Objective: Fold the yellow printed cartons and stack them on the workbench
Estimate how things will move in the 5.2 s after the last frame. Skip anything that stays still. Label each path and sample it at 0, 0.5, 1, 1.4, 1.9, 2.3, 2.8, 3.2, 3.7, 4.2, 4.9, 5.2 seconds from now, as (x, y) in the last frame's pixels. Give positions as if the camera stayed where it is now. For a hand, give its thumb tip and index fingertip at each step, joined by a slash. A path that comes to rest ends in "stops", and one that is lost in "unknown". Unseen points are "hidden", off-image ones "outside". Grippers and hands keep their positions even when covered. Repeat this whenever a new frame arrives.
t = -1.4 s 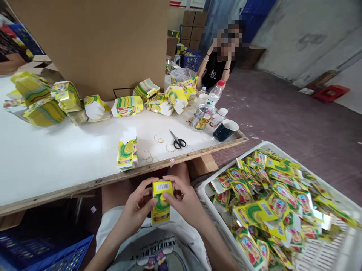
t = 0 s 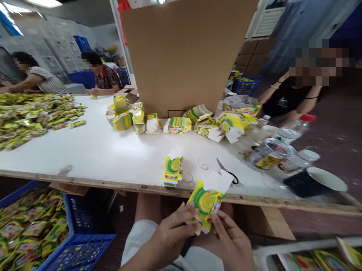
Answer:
yellow printed carton: (207, 202) (195, 227) (200, 225) (205, 246) (202, 235) (214, 249) hidden hidden hidden hidden hidden hidden
yellow printed carton: (174, 167) (174, 167) (174, 167) (174, 167) (174, 167) (174, 167) (176, 167) (200, 211) (192, 225) (196, 218) (201, 240) (200, 233)
left hand: (191, 233)/(204, 223) (191, 222)/(201, 214) (195, 222)/(192, 198) (199, 241)/(194, 210) (198, 230)/(203, 214) (213, 246)/(212, 217) (169, 182)/(174, 176) (182, 234)/(189, 220) (188, 223)/(199, 214) (194, 219)/(186, 192) (197, 240)/(196, 205) (198, 233)/(204, 215)
right hand: (212, 215)/(207, 208) (202, 225)/(200, 221) (205, 225)/(208, 209) (212, 225)/(209, 224) (207, 226)/(205, 208) (216, 227)/(211, 215) (258, 248)/(252, 243) (204, 221)/(199, 210) (199, 227)/(197, 218) (200, 224)/(202, 216) (216, 219)/(214, 208) (206, 226)/(203, 209)

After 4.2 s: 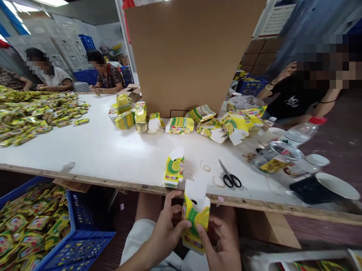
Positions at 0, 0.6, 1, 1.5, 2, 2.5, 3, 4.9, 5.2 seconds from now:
yellow printed carton: (195, 221) (201, 243) (200, 236) (214, 249) hidden hidden hidden hidden hidden
yellow printed carton: (174, 168) (174, 168) (174, 168) (174, 168) (175, 168) (200, 216) (193, 222) outside hidden
left hand: (193, 221)/(185, 194) (196, 243)/(196, 207) (196, 236)/(203, 218) (211, 249)/(211, 216) (169, 185)/(176, 179) (184, 217)/(186, 198) (189, 218)/(197, 208) (198, 225)/(200, 195) (170, 185)/(174, 177)
right hand: (199, 227)/(201, 218) (216, 222)/(214, 211) (205, 229)/(202, 211) (223, 230)/(217, 215) (255, 245)/(252, 238) (209, 217)/(205, 212) (198, 223)/(196, 217) (268, 260)/(262, 249) unknown

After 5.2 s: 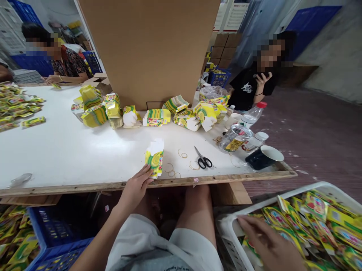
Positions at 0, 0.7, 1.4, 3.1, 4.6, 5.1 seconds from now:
yellow printed carton: (154, 160) (173, 214) (178, 208) hidden hidden hidden
yellow printed carton: hidden (154, 161) (154, 161) (155, 160) (170, 205) (171, 207)
left hand: (150, 177)/(154, 168) (166, 209)/(177, 200) (173, 207)/(166, 184) (149, 177)/(156, 171) (167, 204)/(175, 190) (169, 197)/(175, 193)

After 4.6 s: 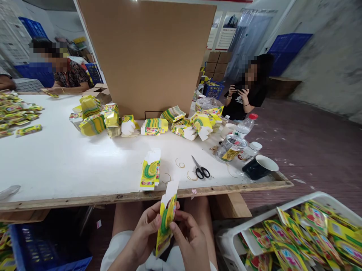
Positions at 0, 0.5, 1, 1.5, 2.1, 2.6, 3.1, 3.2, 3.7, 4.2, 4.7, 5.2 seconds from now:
yellow printed carton: (166, 220) (168, 222) (175, 224) (178, 238) (177, 230) (191, 242) hidden hidden hidden hidden hidden hidden
yellow printed carton: (150, 172) (150, 172) (150, 172) (150, 172) (150, 172) (150, 172) (150, 171) (151, 173) (169, 193) (157, 214) (158, 208) (159, 212)
left hand: (163, 219)/(172, 203) (166, 210)/(172, 206) (170, 222)/(167, 194) (176, 236)/(173, 210) (173, 227)/(176, 205) (184, 237)/(185, 207) (146, 191)/(151, 181) (148, 194)/(151, 184) (155, 223)/(162, 211) (152, 216)/(163, 197) (156, 210)/(163, 201) (155, 212)/(150, 186)
right hand: (172, 222)/(172, 215) (172, 224)/(170, 222) (181, 221)/(182, 202) (185, 217)/(179, 220) (180, 218)/(178, 202) (202, 217)/(195, 209) (204, 223)/(202, 222) (190, 216)/(187, 218) (173, 201)/(169, 198) (165, 215)/(165, 204) (164, 218)/(163, 213) (167, 213)/(169, 198)

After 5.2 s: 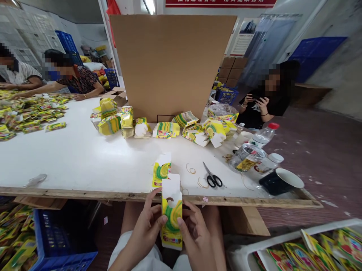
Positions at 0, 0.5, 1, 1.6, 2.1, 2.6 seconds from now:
yellow printed carton: (172, 215) (178, 234) (179, 230) (182, 235) (190, 242) outside
left hand: (168, 215)/(162, 188) (172, 230)/(171, 197) (173, 224)/(176, 200) (179, 225)/(178, 204) (191, 238)/(190, 213) (187, 242)/(189, 231)
right hand: (179, 217)/(180, 202) (189, 213)/(187, 208) (185, 216)/(184, 203) (188, 212)/(184, 205) (198, 221)/(196, 220) outside

